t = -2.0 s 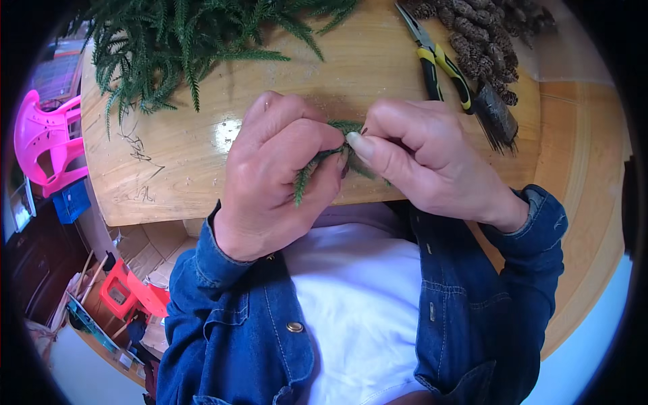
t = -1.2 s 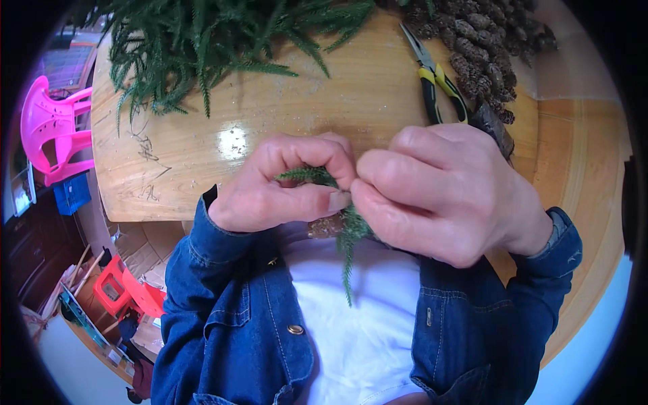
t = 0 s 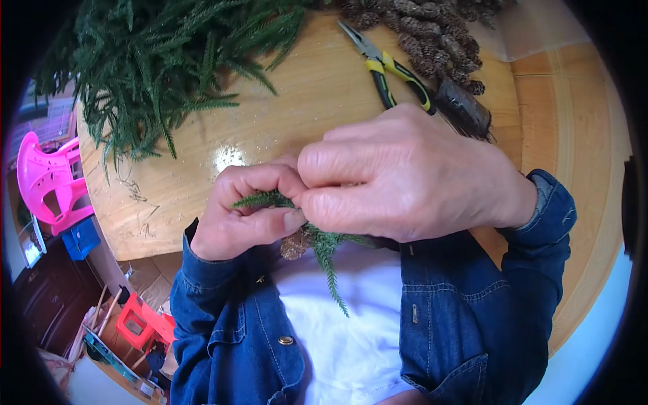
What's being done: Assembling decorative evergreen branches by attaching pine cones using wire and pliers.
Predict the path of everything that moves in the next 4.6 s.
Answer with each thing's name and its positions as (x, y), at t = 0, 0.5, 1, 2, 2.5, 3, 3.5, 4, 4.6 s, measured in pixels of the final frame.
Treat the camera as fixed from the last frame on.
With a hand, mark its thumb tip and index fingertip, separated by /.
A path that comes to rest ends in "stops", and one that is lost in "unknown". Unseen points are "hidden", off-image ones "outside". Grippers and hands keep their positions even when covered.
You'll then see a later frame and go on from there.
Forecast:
evergreen sprig with attached pine cone: (309, 231) (309, 190) (283, 226) (227, 228) (214, 232) (229, 218) (254, 217) (261, 226) (266, 223)
yellow and black needle-nose pliers: (378, 63) (378, 63) (378, 63) (378, 63) (362, 75) (370, 105) (409, 154) (372, 182) (374, 176)
left hand: (301, 218)/(304, 211) (301, 194)/(297, 183) (280, 220)/(282, 211) (221, 207)/(225, 202) (206, 213)/(211, 208) (221, 195)/(226, 190) (245, 190)/(250, 181) (240, 193)/(248, 183) (253, 192)/(260, 183)
right hand: (330, 212)/(332, 203) (349, 163)/(351, 151) (312, 204)/(303, 199) (363, 142)/(378, 106) (335, 145)/(343, 119) (363, 164)/(357, 139) (384, 206)/(381, 184) (375, 258)/(371, 216) (373, 236)/(372, 211)

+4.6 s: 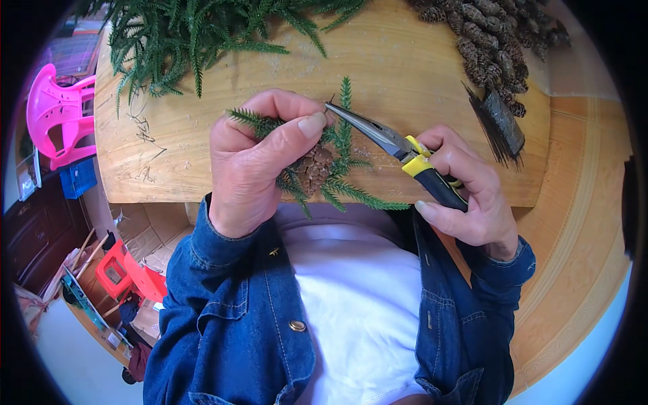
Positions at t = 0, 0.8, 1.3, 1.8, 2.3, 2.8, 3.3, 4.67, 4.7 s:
evergreen sprig with attached pine cone: (316, 161) (323, 156) (316, 168) (322, 162) (332, 163) (330, 148) (338, 151) (343, 164) (339, 164)
yellow and black needle-nose pliers: (414, 158) (423, 172) (415, 169) (424, 163) (416, 165) (424, 165) (431, 172) (416, 170) (417, 169)
left hand: (312, 117)/(320, 112) (317, 107)/(324, 102) (318, 125)/(322, 116) (326, 122)/(331, 112) (337, 119)/(340, 117) (327, 106)/(333, 102) (316, 120)/(322, 83) (320, 132)/(326, 64) (315, 131)/(324, 63)
right hand: (425, 211)/(429, 183) (444, 198)/(443, 180) (439, 198)/(424, 179) (443, 197)/(432, 179) (441, 192)/(436, 174) (444, 188)/(451, 173) (469, 254)/(450, 194) (452, 250)/(444, 211) (455, 253)/(445, 212)

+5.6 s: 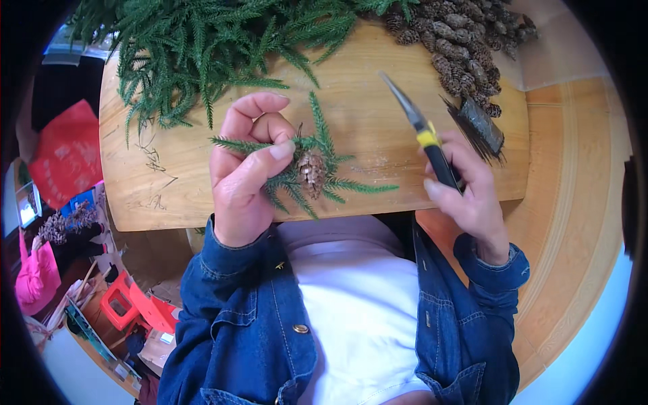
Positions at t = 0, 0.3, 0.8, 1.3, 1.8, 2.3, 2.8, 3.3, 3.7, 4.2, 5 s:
evergreen sprig with attached pine cone: (311, 167) (313, 158) (326, 164) (318, 170) (327, 184) (317, 186) (165, 189) (155, 173) stops
yellow and black needle-nose pliers: (425, 134) (423, 96) (415, 88) stops
left hand: (283, 148)/(282, 100) (272, 143)/(270, 102) (297, 141)/(290, 98) (318, 150)/(310, 106) (339, 178)/(334, 140) (329, 193)/(327, 162) (128, 208)/(129, 193) (130, 176)/(103, 145) (498, 121)/(505, 107) (506, 59)/(509, 56) (495, 65)/(491, 61)
right hand: (430, 194)/(434, 174) (423, 139)/(432, 128) (398, 152)/(393, 126) (468, 146)/(469, 149) (496, 159)/(498, 157) (493, 155)/(496, 154) (479, 158)/(483, 157) (512, 143)/(514, 144) (538, 142)/(539, 144) (545, 131)/(542, 134) (543, 135)/(541, 137)

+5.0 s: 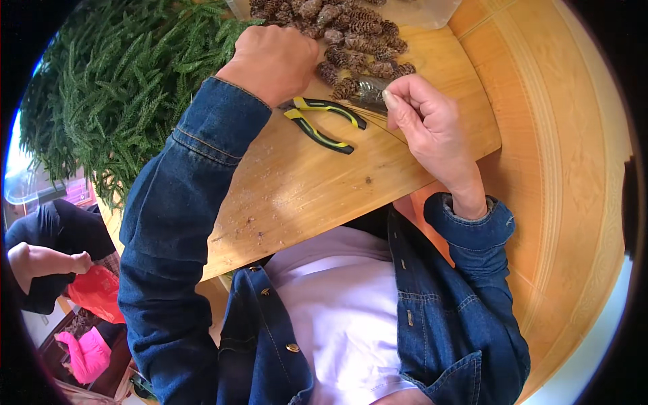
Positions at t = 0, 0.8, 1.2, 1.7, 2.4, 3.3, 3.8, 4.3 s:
thin brown wire: hidden (343, 133) (230, 204) (181, 228) (176, 222) (192, 217) (205, 220) (231, 225)
small brown pine cone: hidden (258, 81) (225, 204) (174, 227) (172, 226) (187, 216) (201, 219) (229, 223)
left hand: (293, 60)/(292, 58) (259, 87)/(256, 80) (211, 214)/(222, 192) (173, 236)/(169, 220) (179, 233)/(163, 226) (183, 219)/(183, 205) (185, 219)/(197, 205) (226, 224)/(229, 211)
right hand: (389, 98)/(389, 103) (360, 130)/(359, 131) (257, 223)/(255, 219) (199, 239)/(194, 238) (190, 234)/(185, 231) (212, 228)/(203, 224) (225, 227)/(218, 224) (259, 232)/(245, 228)

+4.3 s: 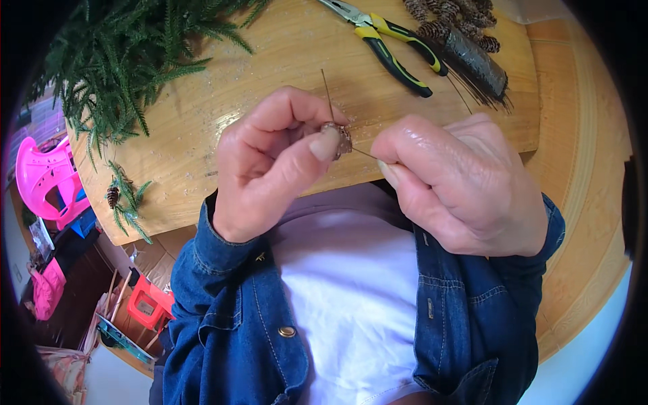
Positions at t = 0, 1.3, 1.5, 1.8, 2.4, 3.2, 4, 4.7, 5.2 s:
thin brown wire: (345, 146) (379, 185) (378, 192) (372, 202) (345, 152) (328, 148) (285, 178) (323, 256) (270, 209)
small brown pine cone: (337, 140) (366, 171) (361, 180) (349, 184) (332, 165) (325, 162) (279, 199) (309, 267) (242, 250)
left hand: (333, 140)/(339, 117) (374, 198)/(363, 159) (376, 213)/(365, 166) (366, 213)/(353, 170) (328, 172)/(338, 154) (310, 160)/(324, 155) (259, 180)/(302, 164) (307, 303)/(345, 241) (246, 284)/(238, 203)
right hand: (407, 172)/(392, 159) (368, 113)/(380, 124) (360, 117)/(375, 127) (358, 124)/(367, 131) (358, 124)/(367, 142) (344, 144)/(348, 155) (289, 186)/(274, 177) (355, 264)/(422, 266) (284, 253)/(341, 262)

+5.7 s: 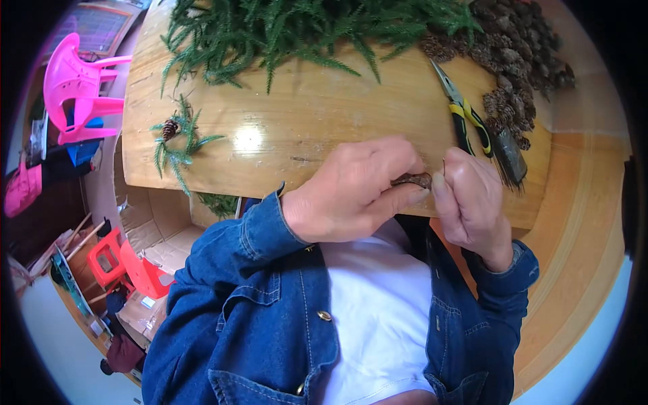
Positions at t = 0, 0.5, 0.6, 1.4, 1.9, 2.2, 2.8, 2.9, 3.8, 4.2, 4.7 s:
thin brown wire: (471, 139) (441, 127) (446, 119) (485, 114) (476, 138) (470, 153) (486, 157) (485, 151) (470, 150) (467, 143) (493, 142)
small brown pine cone: (414, 181) (426, 137) (433, 131) (481, 127) (468, 155) (480, 175) (492, 176) (492, 170) (478, 169) (474, 162) (492, 164)
green evergreen sprig: hidden hidden hidden hidden hidden (459, 20) (451, 18) (455, 17) (424, 36) (432, 11) (427, 37)
left hand: (413, 194)/(416, 175) (429, 160)/(429, 138) (435, 154)/(434, 129) (471, 122)/(475, 105) (474, 131)/(470, 129) (449, 32)/(444, 23) (442, 16)/(448, 7) (442, 18)/(453, 9) (417, 43)/(418, 32) (419, 13)/(419, 4) outside
right hand: (435, 174)/(447, 186) (480, 159)/(472, 148) (479, 158)/(467, 138) (476, 133)/(467, 115) (462, 160)/(467, 147) (468, 181)/(474, 170) (484, 182)/(491, 170) (484, 177)/(490, 165) (470, 177)/(475, 163) (466, 170)/(471, 155) (487, 175)/(484, 153)

